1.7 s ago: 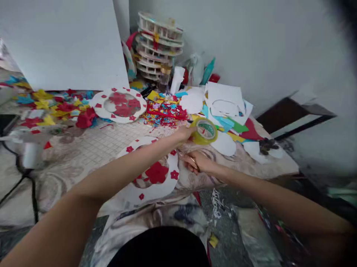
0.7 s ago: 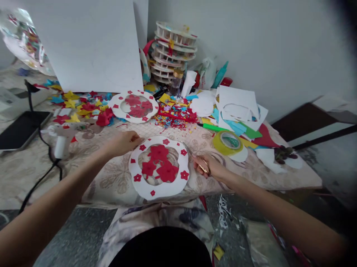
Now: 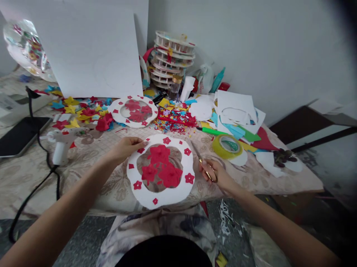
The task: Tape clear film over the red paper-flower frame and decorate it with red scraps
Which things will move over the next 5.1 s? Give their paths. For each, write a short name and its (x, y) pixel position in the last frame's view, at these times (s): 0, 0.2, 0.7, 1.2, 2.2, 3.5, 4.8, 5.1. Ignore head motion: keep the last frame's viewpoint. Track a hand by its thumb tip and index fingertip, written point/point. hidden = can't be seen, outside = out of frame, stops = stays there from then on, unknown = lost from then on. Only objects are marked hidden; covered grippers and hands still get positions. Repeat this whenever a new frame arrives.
gold-handled scissors: (204, 164) (209, 157) (210, 159) (211, 162) stops
left hand: (150, 145)/(144, 149) (146, 144)/(141, 147) (145, 144)/(140, 147) (144, 144)/(141, 146) (145, 144)/(142, 146) (147, 145)/(152, 129) (151, 145)/(147, 141) (150, 147)/(154, 140)
right hand: (202, 160)/(201, 171) (204, 160)/(208, 166) (196, 158)/(192, 145) (191, 150)/(189, 145) (189, 144)/(186, 145) (192, 147)/(190, 146) stops

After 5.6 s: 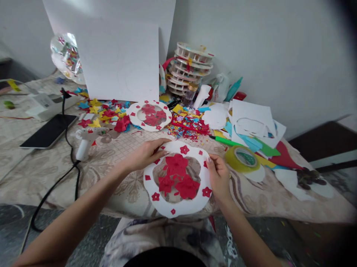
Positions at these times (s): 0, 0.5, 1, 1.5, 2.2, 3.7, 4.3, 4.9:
white paper frame with red flowers: (177, 177) (177, 179) (175, 179) (173, 180) (167, 188) (156, 204) (156, 206) (157, 203)
gold-handled scissors: (229, 175) (229, 175) (229, 175) (229, 175) (214, 166) (226, 186) stops
left hand: (167, 152)/(173, 144) (167, 153)/(172, 143) (165, 153)/(171, 144) (164, 152)/(169, 144) (165, 154)/(172, 150) (167, 162)/(176, 161) stops
right hand: (209, 159)/(206, 157) (206, 159)/(204, 158) (205, 160)/(203, 155) (204, 161)/(201, 155) (214, 169)/(217, 166) (222, 196)/(230, 195) (229, 198)/(232, 197) (235, 202)/(236, 199)

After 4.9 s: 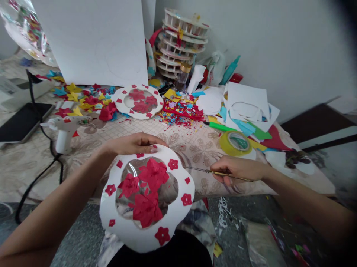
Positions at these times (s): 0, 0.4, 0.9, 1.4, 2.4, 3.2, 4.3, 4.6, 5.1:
white paper frame with red flowers: (147, 192) (147, 192) (152, 185) (158, 180) (164, 170) (169, 174) (168, 177) (165, 180) (163, 182)
gold-handled scissors: (216, 173) (216, 172) (217, 165) (217, 164) (219, 159) stops
left hand: (158, 150)/(168, 150) (159, 151)/(169, 150) (158, 145)/(168, 143) (158, 142)/(167, 138) (159, 141)/(166, 133) (172, 146)/(184, 143) (170, 146)/(184, 139) (171, 149)/(185, 146) (169, 150)/(165, 152)
right hand: (225, 186)/(226, 182) (213, 179)/(224, 184) (209, 169)/(216, 168) (203, 163)/(196, 153) (195, 142)/(197, 153) (198, 144)/(202, 158) (200, 145)/(195, 139) (195, 146)/(193, 151) (193, 145)/(197, 157)

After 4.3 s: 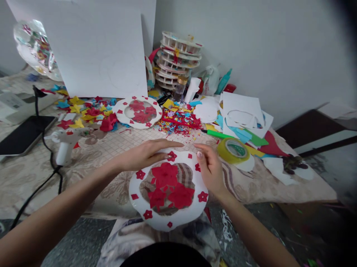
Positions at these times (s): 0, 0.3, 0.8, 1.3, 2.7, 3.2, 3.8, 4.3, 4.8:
white paper frame with red flowers: (168, 188) (166, 191) (163, 192) (162, 189) (162, 182) (161, 181) (166, 177) (154, 174) (151, 170)
gold-handled scissors: (217, 169) (217, 169) (217, 169) (217, 169) (217, 169) (217, 169) (209, 168) stops
left hand: (170, 156)/(183, 148) (171, 158)/(184, 155) (168, 160)/(164, 161) (165, 156)/(159, 160) (157, 151)/(154, 154) (155, 146)/(154, 151) (147, 155)/(148, 148) (138, 152)/(138, 147) (132, 151)/(133, 146)
right hand: (199, 154)/(194, 148) (194, 155)/(192, 159) (192, 154)/(196, 166) (191, 154)/(190, 162) (199, 153)/(192, 157) (193, 160)/(189, 155) (195, 157)/(191, 156) (213, 167)/(210, 165) (212, 175)/(209, 166)

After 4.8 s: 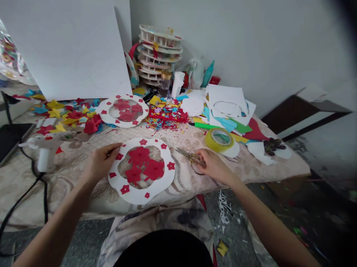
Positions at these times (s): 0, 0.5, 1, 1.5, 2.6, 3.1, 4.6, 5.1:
yellowish roll of clear tape: (219, 140) (219, 140) (219, 140) (219, 140) (222, 134) (208, 143) (193, 128) (189, 138)
gold-handled scissors: (191, 157) (213, 169) (204, 180) (246, 153) (237, 159) stops
left hand: (119, 151)/(120, 145) (146, 158)/(147, 150) (196, 151)/(194, 158) (195, 148)/(186, 160) (203, 168)/(202, 169) (185, 156)/(187, 159) (117, 133)/(115, 137) (107, 150)/(104, 156)
right hand: (200, 165)/(196, 157) (209, 179)/(206, 173) (208, 195)/(200, 195) (237, 157)/(237, 158) (229, 135)/(231, 136) (212, 146)/(214, 139) (199, 133)/(201, 121) (195, 137)/(185, 131)

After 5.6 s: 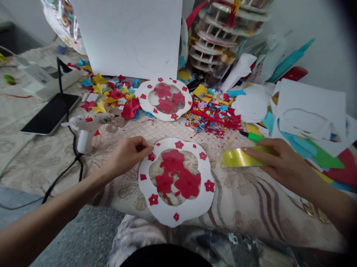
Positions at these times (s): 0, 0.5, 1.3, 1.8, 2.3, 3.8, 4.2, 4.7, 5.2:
yellowish roll of clear tape: (249, 156) (247, 154) (245, 156) (244, 155) (241, 154) (237, 154) stops
left hand: (152, 151)/(150, 152) (154, 150)/(151, 152) (154, 148)/(150, 152) (154, 149)/(151, 151) (154, 149)/(150, 151) (155, 151)/(150, 152) (153, 150)/(148, 138) (159, 168)/(169, 155) (154, 169)/(160, 149)
right hand: (256, 160)/(242, 154) (258, 157)/(238, 151) (264, 155)/(236, 152) (262, 154)/(233, 152) (258, 153)/(229, 151) (251, 153)/(226, 151) stops

